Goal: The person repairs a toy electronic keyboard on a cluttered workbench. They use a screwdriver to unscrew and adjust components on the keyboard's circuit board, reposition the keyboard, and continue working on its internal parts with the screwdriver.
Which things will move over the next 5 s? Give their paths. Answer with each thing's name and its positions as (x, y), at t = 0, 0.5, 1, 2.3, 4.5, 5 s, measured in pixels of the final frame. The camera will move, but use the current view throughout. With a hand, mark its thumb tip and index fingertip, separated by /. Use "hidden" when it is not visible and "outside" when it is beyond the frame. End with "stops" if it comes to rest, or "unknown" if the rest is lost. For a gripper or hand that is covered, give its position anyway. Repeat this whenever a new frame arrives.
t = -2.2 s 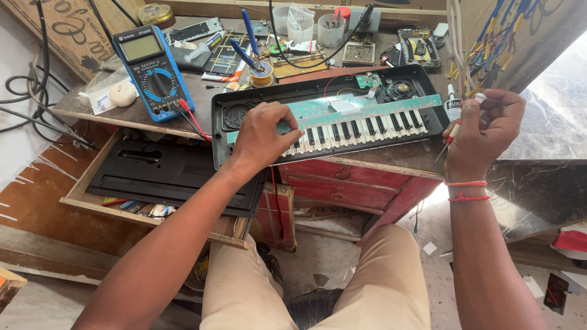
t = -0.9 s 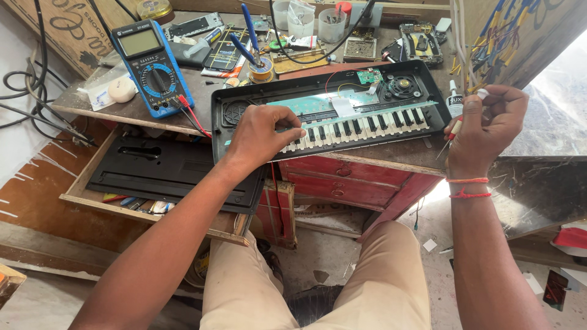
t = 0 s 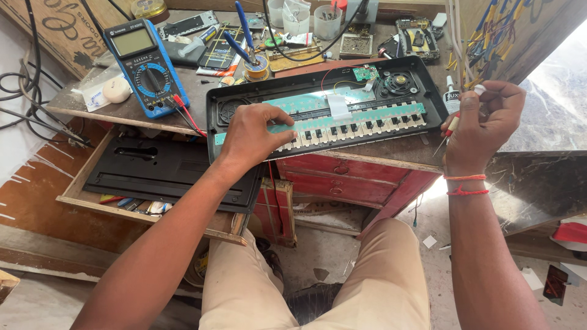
red and cream screwdriver: (454, 125) (453, 125) (455, 124) (460, 92) hidden hidden
long green circuit board strip: (323, 123) (323, 124) (325, 125) (338, 124) stops
left hand: (293, 135)/(288, 124) (294, 138)/(289, 124) (289, 139)/(290, 126) (233, 155)/(227, 138) (212, 216)/(214, 214) (227, 212)/(225, 207)
right hand: (469, 91)/(484, 91) (468, 92)/(483, 91) (469, 95)/(483, 92) (454, 103)/(469, 86) unknown

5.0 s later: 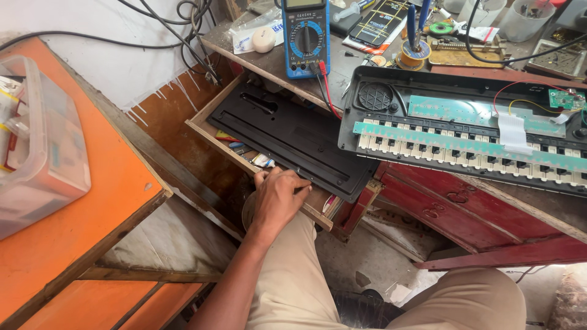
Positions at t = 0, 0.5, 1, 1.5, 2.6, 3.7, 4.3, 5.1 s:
red and cream screwdriver: hidden hidden outside outside (412, 130) (415, 134) (412, 135) (401, 137)
long green circuit board strip: (471, 147) (478, 147) (483, 147) (486, 149) (500, 148) (500, 150) (497, 149) (490, 148)
left hand: (310, 187)/(308, 181) (319, 187)/(311, 188) (320, 183)/(309, 190) (317, 182)/(307, 187) (311, 161)/(308, 162) (353, 123)/(355, 117) (354, 127)/(358, 122) (349, 132)/(351, 130)

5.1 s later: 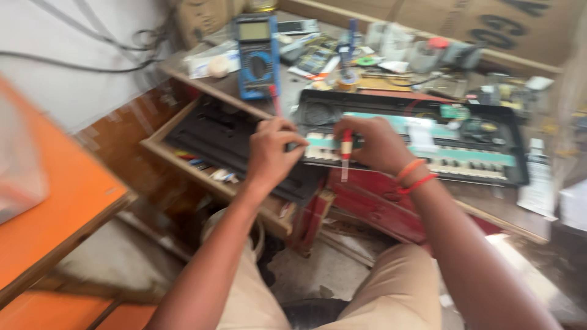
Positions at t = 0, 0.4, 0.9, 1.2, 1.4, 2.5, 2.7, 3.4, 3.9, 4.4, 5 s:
red and cream screwdriver: (346, 148) (331, 151) (325, 149) (333, 149) (340, 150) (345, 150) (346, 151) (345, 150) (346, 149) (351, 140) (350, 114)
long green circuit board strip: (410, 151) (391, 152) (382, 150) (394, 152) (405, 153) (411, 153) stops
left hand: (303, 147)/(304, 144) (290, 150)/(290, 139) (285, 147)/(282, 138) (289, 144)/(287, 137) (293, 142)/(291, 137) (301, 143)/(300, 139) (302, 144)/(301, 140) (304, 148)/(304, 141) (297, 146)/(287, 140) (322, 142)/(320, 137) (324, 144)/(326, 137)
right hand: (338, 154)/(336, 134) (332, 152)/(325, 134) (327, 153)/(321, 134) (332, 154)/(326, 132) (336, 153)/(331, 132) (337, 154)/(336, 136) (336, 155)/(337, 137) (336, 155)/(336, 137) (336, 154)/(337, 136) (344, 143)/(338, 123) (343, 108)/(337, 108)

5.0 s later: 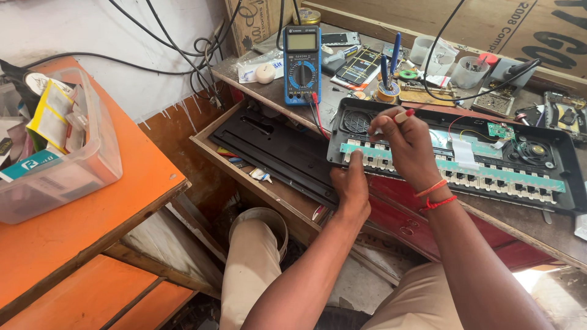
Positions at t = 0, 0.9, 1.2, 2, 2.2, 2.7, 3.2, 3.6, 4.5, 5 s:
red and cream screwdriver: (387, 125) (367, 126) (361, 127) (360, 131) (359, 131) (359, 131) (359, 130) (356, 131) (355, 128) (351, 127)
right hand: (381, 118)/(374, 119) (369, 120)/(391, 103) (359, 123)/(381, 112) (360, 124)/(382, 112) (359, 124)/(381, 113) (359, 125)/(380, 113) (357, 123)/(378, 111) (355, 124)/(375, 112) (351, 124)/(369, 108) (353, 119)/(362, 103)

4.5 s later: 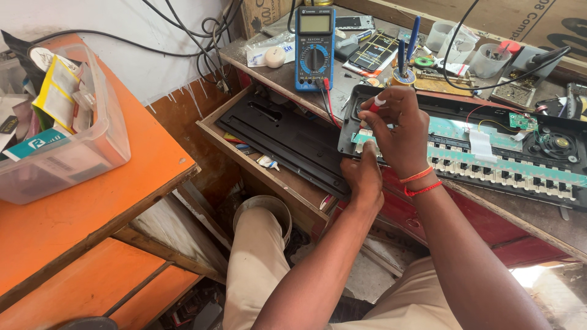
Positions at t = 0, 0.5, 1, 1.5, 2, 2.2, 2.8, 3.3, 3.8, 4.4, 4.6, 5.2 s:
red and cream screwdriver: (368, 116) (364, 115) (358, 115) (358, 115) (356, 115) (357, 116) (354, 114) (350, 117) stops
right hand: (363, 112)/(383, 96) (366, 107)/(376, 90) (358, 105)/(366, 92) (355, 108)/(364, 93) (356, 111)/(363, 93) (354, 111)/(363, 93) (352, 111)/(359, 92) (346, 115)/(352, 99) (346, 108)/(352, 98) (342, 108)/(355, 103) (344, 107)/(359, 99) (342, 110)/(351, 101)

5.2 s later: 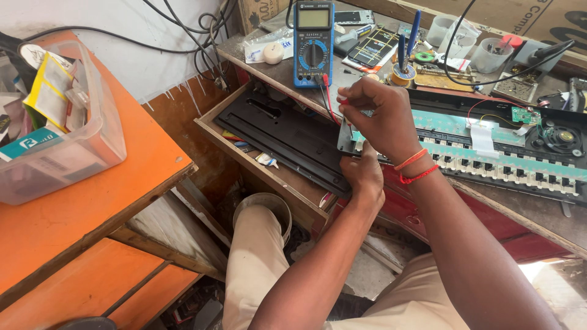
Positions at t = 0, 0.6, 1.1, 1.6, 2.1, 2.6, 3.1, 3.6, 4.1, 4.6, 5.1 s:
red and cream screwdriver: (347, 112) (354, 108) (350, 109) (345, 110) (349, 108) (357, 109) (358, 110) (357, 113) (357, 115) (383, 107) outside
long green circuit board strip: (467, 154) (466, 154) (467, 154) (468, 155) (468, 154) (468, 154) (468, 154) (468, 154) (467, 152) (466, 153) (452, 152)
open black toy keyboard: (471, 138) (470, 137) (470, 138) (472, 138) (471, 138) (472, 137) (472, 137) (472, 137) (471, 137) (469, 137) (455, 136)
left hand: (369, 137)/(367, 132) (369, 139)/(368, 133) (373, 139)/(371, 134) (371, 136)/(368, 131) (370, 138)/(368, 130) (371, 141)/(369, 133) (370, 138)/(366, 129) (370, 141)/(368, 131) (370, 140)/(370, 134) (370, 137)/(370, 133) (361, 142)/(365, 149)
right hand: (341, 106)/(350, 98) (346, 103)/(362, 94) (331, 110)/(341, 101) (343, 109)/(348, 98) (343, 107)/(352, 96) (352, 103)/(366, 94) (347, 106)/(365, 98) (351, 107)/(366, 102) (353, 105)/(371, 103) (386, 93)/(405, 87) outside

